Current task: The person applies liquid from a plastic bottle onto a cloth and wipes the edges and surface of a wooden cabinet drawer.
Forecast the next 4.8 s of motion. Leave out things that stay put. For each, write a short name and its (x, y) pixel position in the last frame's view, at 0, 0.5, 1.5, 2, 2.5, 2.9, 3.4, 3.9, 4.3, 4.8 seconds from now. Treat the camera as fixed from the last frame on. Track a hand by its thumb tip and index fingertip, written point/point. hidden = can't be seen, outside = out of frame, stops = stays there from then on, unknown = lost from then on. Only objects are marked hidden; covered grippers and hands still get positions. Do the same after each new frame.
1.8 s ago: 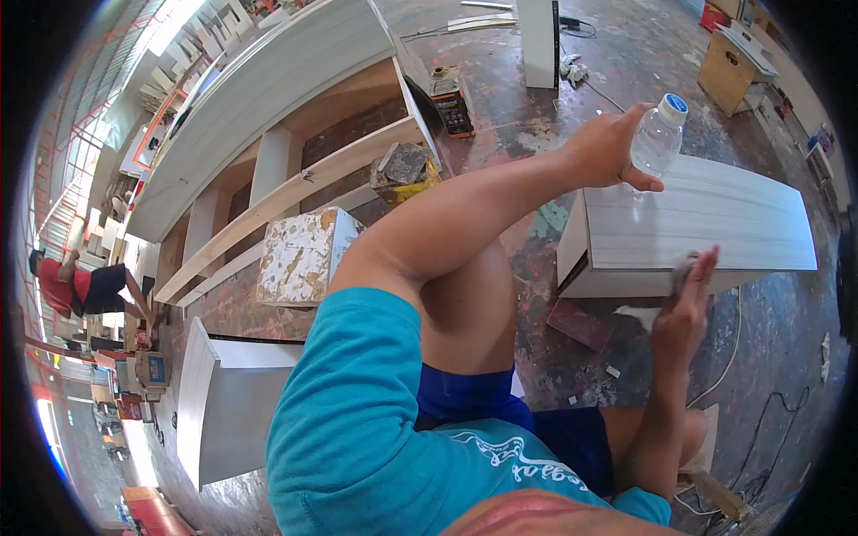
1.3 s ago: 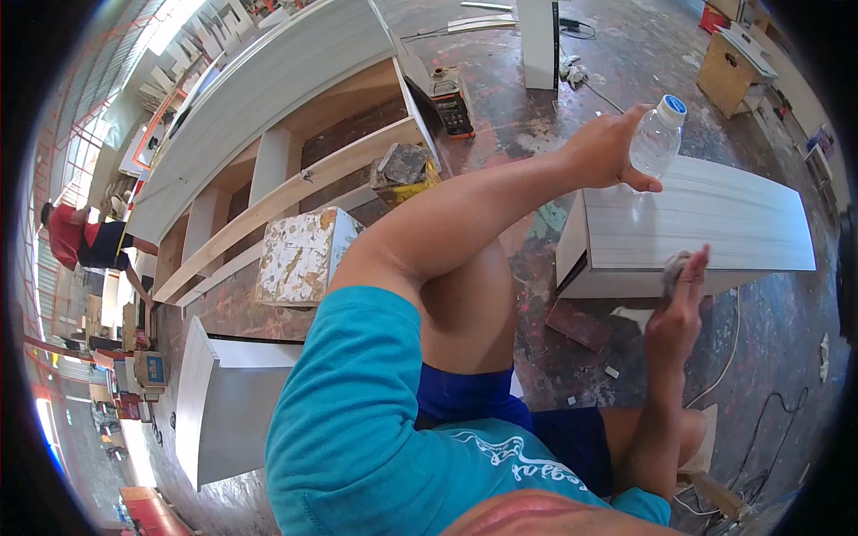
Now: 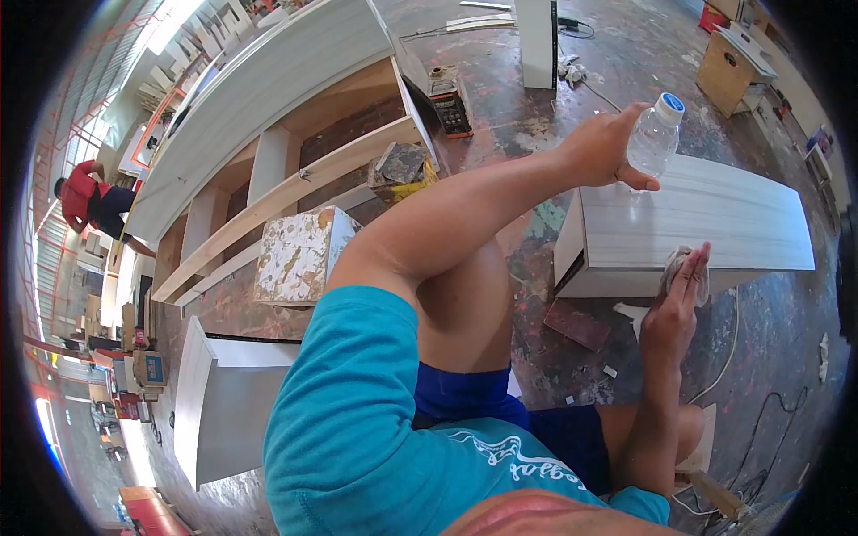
small grey wiping cloth: (677, 272) (688, 270) (716, 272) (716, 271) (719, 271) (716, 273) (710, 273) (700, 271) (712, 270) (701, 271)
right hand: (679, 289)/(703, 248) (691, 288)/(715, 245) (714, 289)/(738, 251) (715, 289)/(739, 250) (717, 290)/(740, 250) (716, 299)/(737, 251) (707, 297)/(731, 252) (700, 293)/(723, 251) (709, 292)/(731, 251) (702, 292)/(723, 248)

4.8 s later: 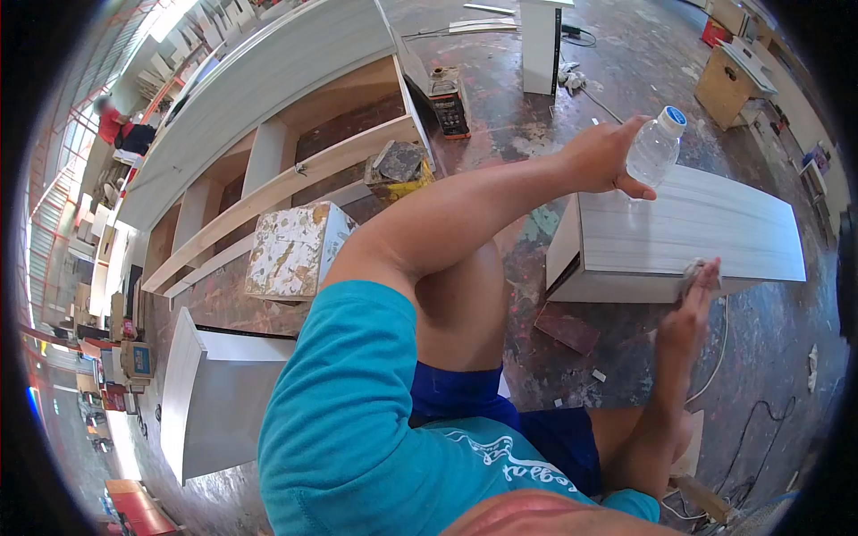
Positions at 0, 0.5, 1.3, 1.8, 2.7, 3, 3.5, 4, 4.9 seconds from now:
left hand: (651, 207)/(638, 120) (651, 206)/(639, 121) (651, 206)/(639, 124) (652, 206)/(638, 124) (651, 208)/(639, 122) (650, 207)/(638, 124) (651, 206)/(641, 121) (647, 203)/(639, 124) (631, 209)/(634, 145)

